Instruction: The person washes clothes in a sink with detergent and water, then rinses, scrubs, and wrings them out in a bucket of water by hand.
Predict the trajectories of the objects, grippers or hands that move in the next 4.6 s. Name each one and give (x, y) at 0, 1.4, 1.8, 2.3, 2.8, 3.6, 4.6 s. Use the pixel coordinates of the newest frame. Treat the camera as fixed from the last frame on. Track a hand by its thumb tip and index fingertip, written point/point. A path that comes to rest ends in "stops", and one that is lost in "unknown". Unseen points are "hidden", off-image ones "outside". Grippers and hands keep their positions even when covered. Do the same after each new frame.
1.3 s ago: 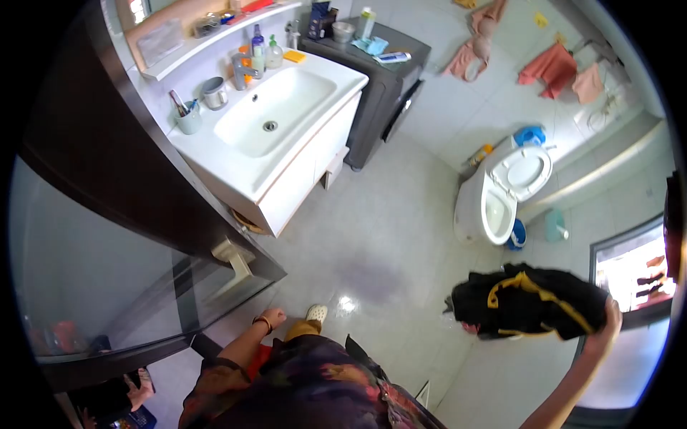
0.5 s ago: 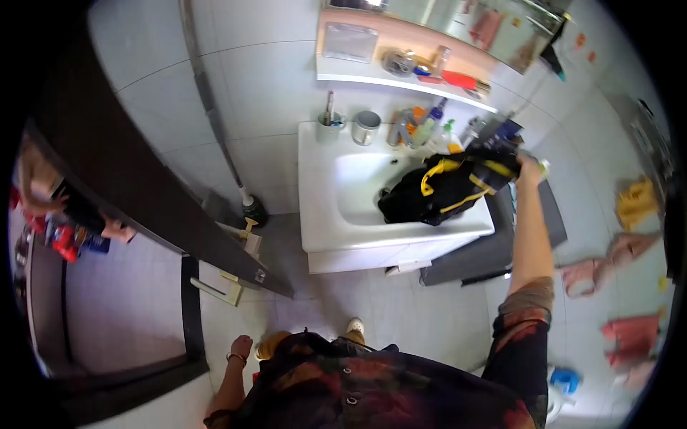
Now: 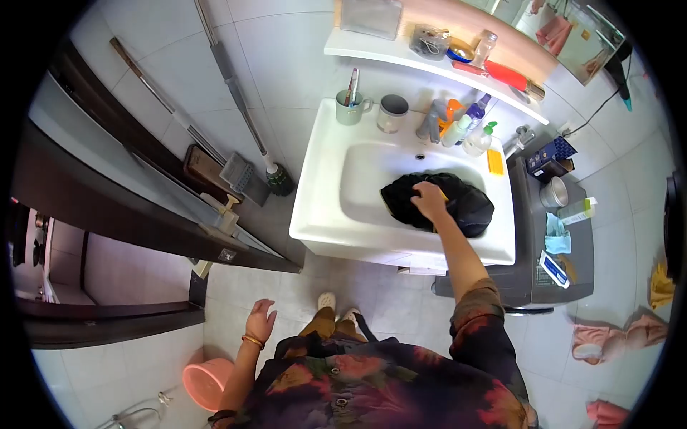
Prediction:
black garment with yellow trim: (442, 205) (442, 177) (446, 187) (446, 187) (446, 187) (446, 187) (453, 197)
left hand: (275, 312)/(273, 301) (325, 203)/(320, 189) (324, 204)/(320, 189) (325, 205)/(320, 190) stops
right hand: (412, 196)/(414, 185) (401, 196)/(395, 188) (412, 202)/(411, 188) (409, 204)/(404, 189) (406, 201)/(404, 190) (449, 115)/(441, 118) (480, 164)/(476, 165)

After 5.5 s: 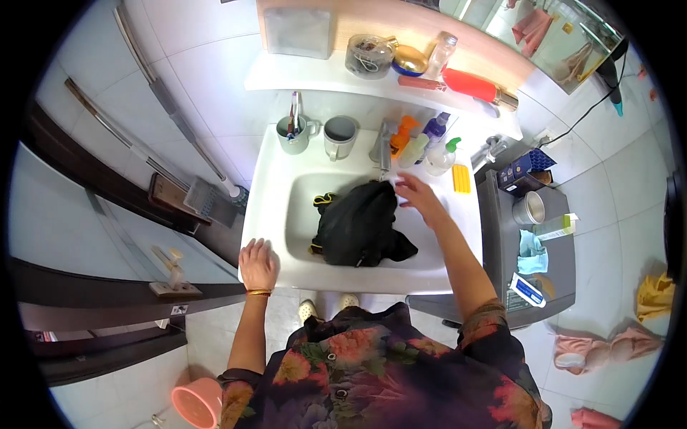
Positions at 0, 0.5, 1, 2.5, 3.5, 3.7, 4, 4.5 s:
black garment with yellow trim: (359, 225) (350, 225) (408, 204) (379, 221) stops
left hand: (271, 254)/(267, 240) (278, 255)/(272, 239) (360, 251)/(353, 216) (290, 247)/(288, 233) (347, 307)/(356, 301) (383, 337)/(391, 332) (423, 396)/(430, 393) (456, 399)/(461, 396)
right hand: (400, 188)/(399, 176) (382, 240)/(388, 229) (483, 183)/(483, 166) (447, 239)/(442, 238) (402, 418)/(400, 416) outside outside outside

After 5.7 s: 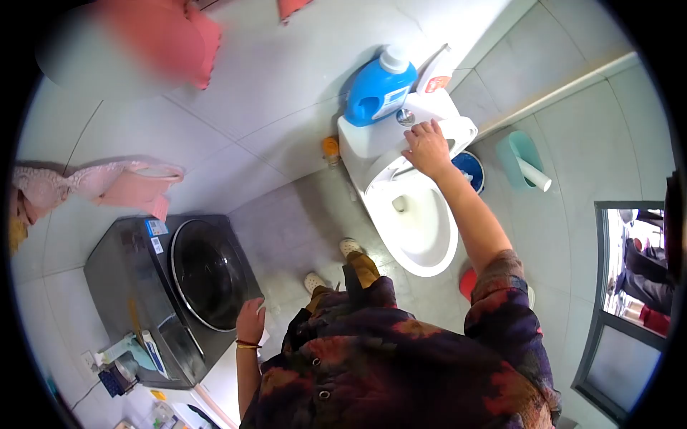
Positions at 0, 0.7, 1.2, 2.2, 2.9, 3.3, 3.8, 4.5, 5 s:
blue detergent bottle: (380, 91) (380, 91) (380, 91) (379, 88) (332, 184) (262, 314) (233, 425) outside outside
white bottle cap: (394, 59) (394, 59) (394, 59) (394, 59) (324, 148) (212, 341) outside outside outside
white toilet lid and seat: (421, 150) (419, 219) (419, 214) (419, 214) (419, 214) (419, 214) hidden hidden hidden
left hand: (263, 308)/(261, 299) (274, 306)/(273, 298) (281, 312)/(279, 305) (295, 336)/(292, 331) (303, 337)/(300, 330) (249, 375)/(235, 368) outside outside outside
right hand: (408, 151)/(410, 136) (403, 277)/(418, 262) (403, 245)/(411, 240) (352, 95)/(356, 95) (341, 204)/(341, 197) (263, 345)/(264, 323) outside outside outside

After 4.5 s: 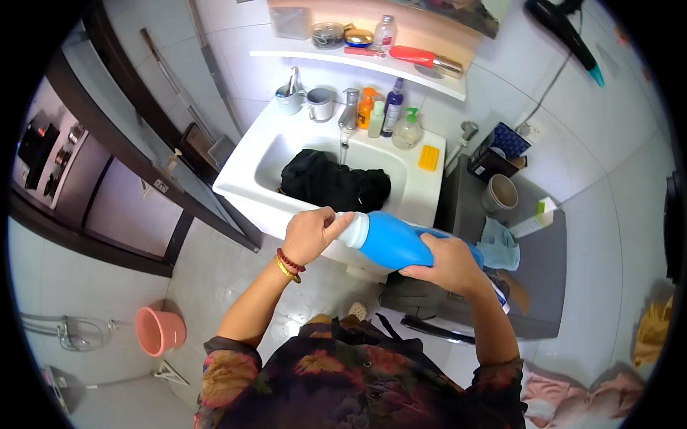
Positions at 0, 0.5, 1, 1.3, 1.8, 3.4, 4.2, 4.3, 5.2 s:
blue detergent bottle: (406, 245) (394, 203) (406, 173) (402, 163) (405, 157) (400, 123) (382, 190) (386, 193) (449, 251)
white bottle cap: (352, 228) (323, 169) (280, 173) (276, 174) (274, 175) (271, 175) (340, 124) (353, 129) (478, 209)
left hand: (351, 220)/(332, 221) (326, 168)/(322, 175) (283, 185)/(284, 177) (281, 188)/(280, 179) (280, 189)/(279, 179) (278, 190)/(277, 179) (341, 130)/(349, 125) (355, 140)/(361, 129) (448, 221)/(459, 193)
right hand: (405, 272)/(425, 252) (388, 211)/(408, 196) (375, 169)/(395, 155) (368, 162)/(385, 148) (368, 157)/(383, 142) (364, 134)/(376, 117) (379, 183)/(393, 183) (385, 194)/(401, 189) (472, 273)/(473, 265)

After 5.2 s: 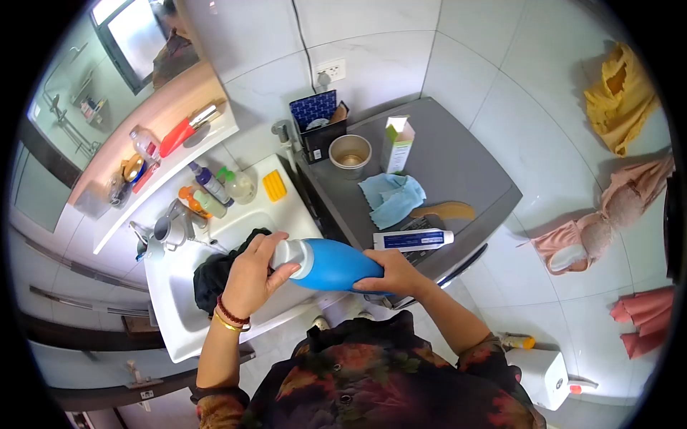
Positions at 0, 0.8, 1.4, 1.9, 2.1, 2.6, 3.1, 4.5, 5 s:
black garment with yellow trim: (223, 273) (223, 273) (223, 273) (238, 273) (243, 275) (255, 283) (248, 282) (239, 277) (239, 279)
blue detergent bottle: (338, 266) (440, 232) (485, 159) stops
white bottle cap: (290, 258) (421, 200) (506, 125) stops
left hand: (291, 275)/(281, 238) (392, 274)/(382, 217) (268, 295)/(252, 275) (228, 278)/(217, 257) (229, 274)/(220, 252) (238, 269)/(237, 266) (240, 283)/(236, 280) (218, 280)/(217, 278) (212, 304)/(208, 294)
right hand: (358, 286)/(361, 267) (472, 228)/(467, 217) (496, 162)/(491, 164) (429, 187)/(434, 172) (274, 253)/(267, 229) (238, 263)/(242, 254) (247, 278)/(246, 270) (246, 241)/(249, 241) (243, 288)/(232, 271)

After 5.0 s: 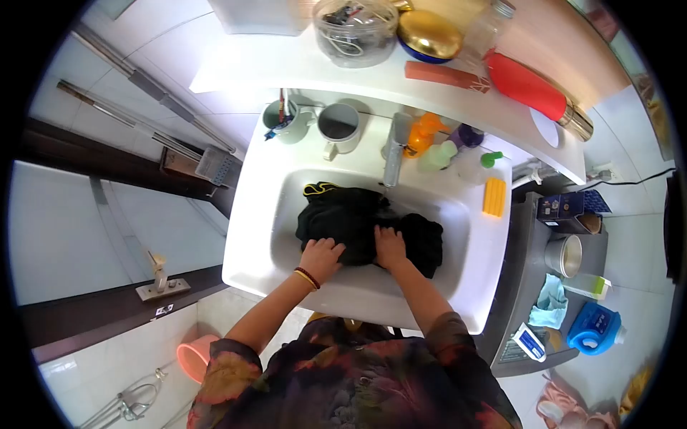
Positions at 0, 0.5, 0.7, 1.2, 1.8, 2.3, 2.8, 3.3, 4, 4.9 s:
black garment with yellow trim: (365, 230) (377, 237) (371, 233) (377, 229) (380, 228) (363, 222) (382, 227) (377, 223) (389, 231) (405, 227)
left hand: (339, 263)/(340, 247) (359, 245)/(361, 205) (353, 247)/(362, 218) (382, 243)/(385, 227) (382, 243)/(388, 233) (378, 220)/(377, 213) (401, 238)/(405, 211) (388, 232)/(393, 219) (392, 242)/(389, 215) (358, 237)/(356, 222)
right hand: (375, 255)/(376, 227) (437, 268)/(441, 228) (430, 257)/(433, 236) (399, 248)/(404, 231) (407, 251)/(412, 239) (392, 220)/(396, 218) (407, 233)/(415, 218) (399, 231)/(402, 225) (412, 238)/(424, 222) (451, 222)/(451, 214)

